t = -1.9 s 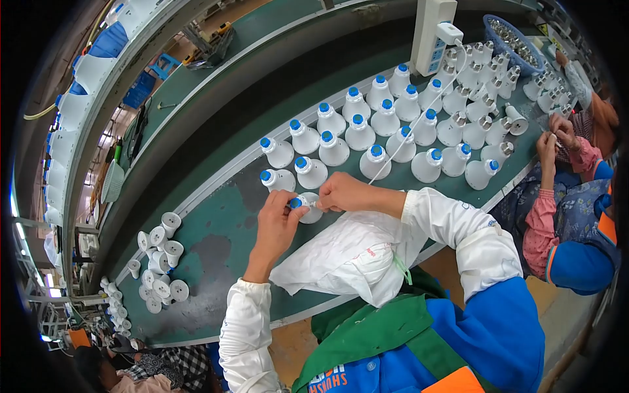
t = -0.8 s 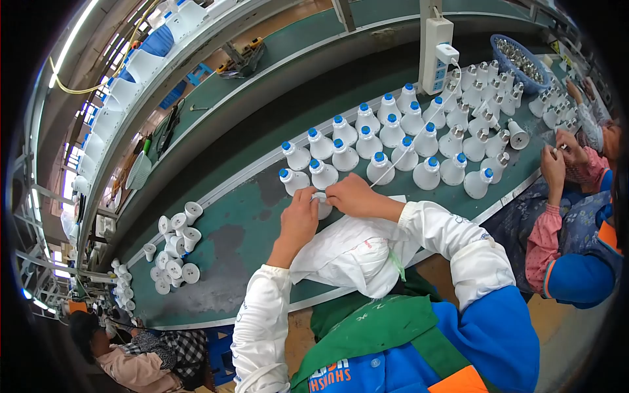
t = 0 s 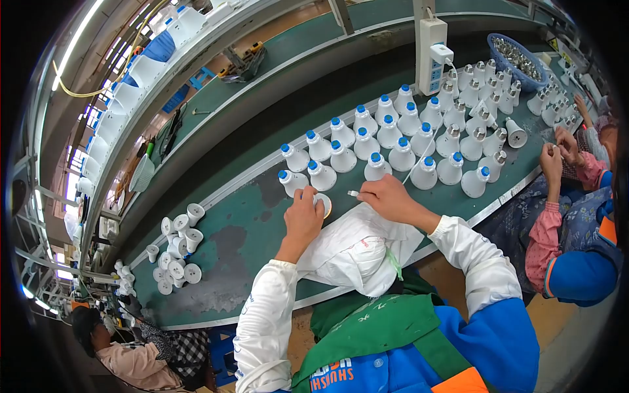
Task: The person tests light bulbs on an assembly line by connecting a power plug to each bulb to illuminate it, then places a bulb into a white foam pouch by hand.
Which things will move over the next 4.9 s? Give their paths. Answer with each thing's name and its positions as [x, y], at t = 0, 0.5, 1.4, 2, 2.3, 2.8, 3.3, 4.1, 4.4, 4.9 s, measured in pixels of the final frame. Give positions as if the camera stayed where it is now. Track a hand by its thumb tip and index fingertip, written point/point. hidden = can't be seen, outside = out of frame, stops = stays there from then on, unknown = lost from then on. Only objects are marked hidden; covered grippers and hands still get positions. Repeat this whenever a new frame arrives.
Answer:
white bulb with blue cap: [320, 205] [321, 205] [313, 206] [313, 206] [313, 206] [313, 204] [322, 199] [340, 190] [340, 190] [351, 182]
white bulb with blue cap: [193, 240] [193, 240] [193, 240] [193, 240] [212, 234] [263, 219] [285, 218] [291, 212] [298, 210] [292, 211]
white power cable with plug: [355, 194] [355, 195] [329, 195] [313, 198] [301, 202] [306, 192] [328, 164] [449, 64] [456, 62] [485, 37]
left hand: [320, 202]/[314, 194] [320, 202]/[314, 194] [271, 218]/[257, 202] [199, 246]/[186, 236] [221, 242]/[203, 230] [268, 231]/[256, 210] [284, 217]/[279, 205] [290, 212]/[286, 202] [310, 208]/[300, 190] [344, 197]/[335, 179]
right hand: [360, 197]/[365, 198] [361, 197]/[366, 198] [335, 197]/[342, 197] [319, 199]/[327, 200] [310, 217]/[310, 215] [324, 208]/[324, 206] [342, 187]/[344, 183] [451, 67]/[450, 66] [452, 63]/[458, 63] [486, 44]/[473, 39]

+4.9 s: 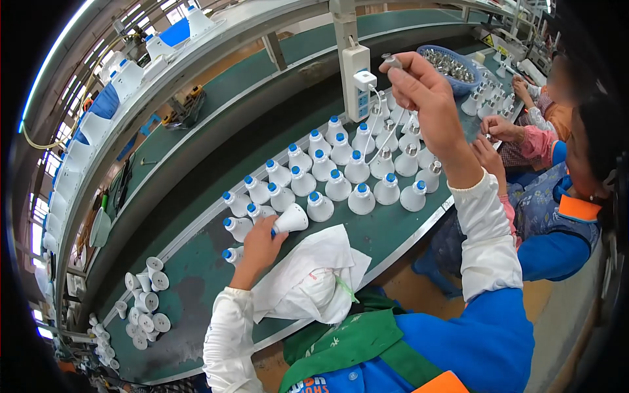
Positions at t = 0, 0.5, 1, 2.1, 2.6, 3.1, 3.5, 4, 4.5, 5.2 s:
white bulb with blue cap: [291, 220] [296, 214] [308, 207] [344, 182] stops
white bulb with blue cap: [235, 256] [235, 256] [235, 256] [235, 256] [235, 256] [255, 247] [266, 239] [267, 238] [269, 237] [273, 237]
white power cable with plug: [392, 62] [376, 97] [358, 195] [363, 208] [257, 229] [266, 237] [278, 231] [277, 232] [276, 230] [282, 230]
left hand: [286, 236]/[275, 220] [297, 213]/[286, 196] [311, 220]/[302, 197] [366, 202]/[362, 185] [249, 250]/[245, 239] [257, 251]/[250, 234] [268, 243]/[260, 227] [268, 243]/[259, 226] [268, 243]/[261, 224] [274, 238]/[265, 227]
right hand: [393, 70]/[381, 67] [378, 107]/[371, 102] [364, 214]/[360, 207] [352, 191]/[345, 178] [263, 233]/[261, 224] [269, 241]/[275, 238] [281, 231]/[285, 231] [277, 233]/[283, 234] [276, 233]/[282, 233] [281, 232]/[289, 232]

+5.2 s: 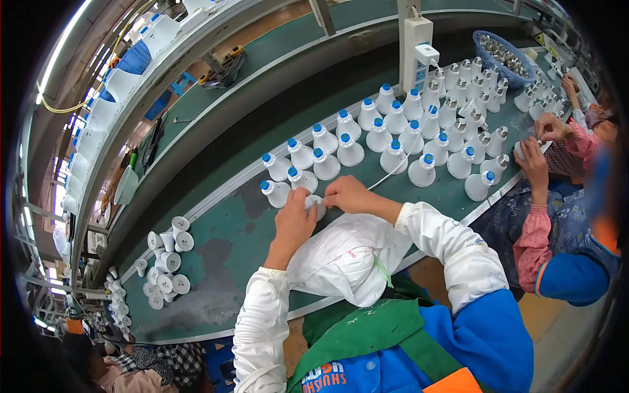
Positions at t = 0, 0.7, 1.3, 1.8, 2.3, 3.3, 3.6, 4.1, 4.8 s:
white bulb with blue cap: [313, 206] [314, 206] [314, 207] [346, 184] [368, 170] stops
white bulb with blue cap: [183, 242] [183, 242] [183, 242] [183, 242] [183, 242] [259, 219] [338, 186] [346, 189] [344, 193]
white power cable with plug: [323, 200] [358, 186] [358, 187] [365, 172] [353, 181] [332, 197] [349, 189] [357, 186] [350, 191]
left hand: [314, 208]/[306, 195] [316, 203]/[306, 195] [316, 203]/[306, 196] [351, 182]/[344, 168] [241, 205]/[230, 195] [263, 234]/[253, 207] [343, 199]/[329, 185] [341, 195]/[337, 175] [335, 202]/[338, 181]
right hand: [323, 203]/[331, 204] [361, 191]/[368, 194] [361, 192]/[369, 195] [370, 180]/[372, 182] [360, 188]/[361, 190] [338, 201]/[343, 202] [355, 192]/[360, 196] [362, 188]/[367, 195] [349, 193]/[353, 198]

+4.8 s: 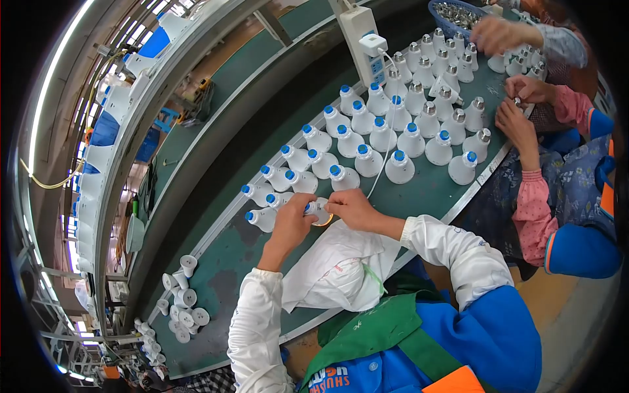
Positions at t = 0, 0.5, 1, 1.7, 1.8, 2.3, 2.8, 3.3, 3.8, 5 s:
right hand: [326, 208]/[332, 211] [324, 210]/[330, 212] [324, 211]/[330, 215] [323, 214]/[333, 215] [324, 215]/[332, 215] [321, 211]/[331, 213] [323, 214]/[333, 217] [322, 214]/[331, 215] [321, 220]/[329, 219] [324, 208]/[329, 215]

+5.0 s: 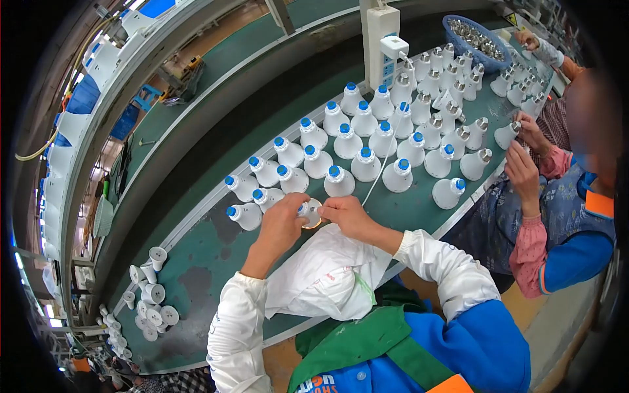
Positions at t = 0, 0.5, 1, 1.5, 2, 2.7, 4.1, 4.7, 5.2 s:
white power cable with plug: [319, 209] [318, 210] [317, 208] [316, 208] [314, 211] [316, 209] [311, 204] [317, 204] [337, 207]
right hand: [318, 211]/[322, 218] [315, 213]/[324, 221] [315, 212]/[327, 220] [315, 210]/[325, 219] [313, 215]/[320, 223] [314, 210]/[319, 218] [310, 208]/[318, 211] [316, 206]/[322, 212] [337, 210]/[346, 214]

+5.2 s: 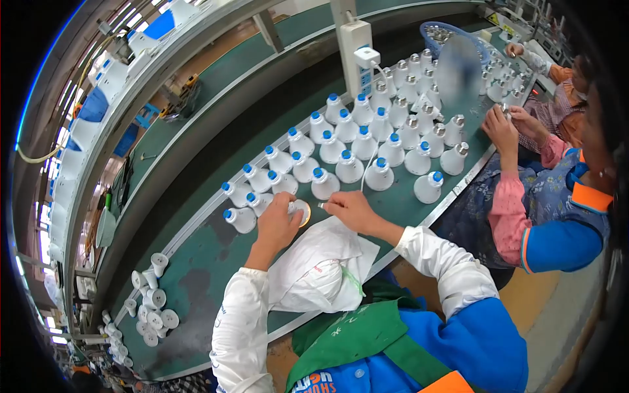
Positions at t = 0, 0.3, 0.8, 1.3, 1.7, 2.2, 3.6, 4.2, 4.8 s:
white power cable with plug: [322, 205] [322, 208] [323, 209] [323, 208] [323, 209] [323, 207] [322, 211] [218, 89] [252, 93]
right hand: [322, 208]/[331, 212] [327, 212]/[332, 211] [328, 212]/[334, 212] [328, 212]/[334, 212] [328, 212]/[333, 212] [326, 211]/[333, 214] [327, 215]/[331, 213] [223, 99]/[227, 99] [254, 96]/[256, 94]

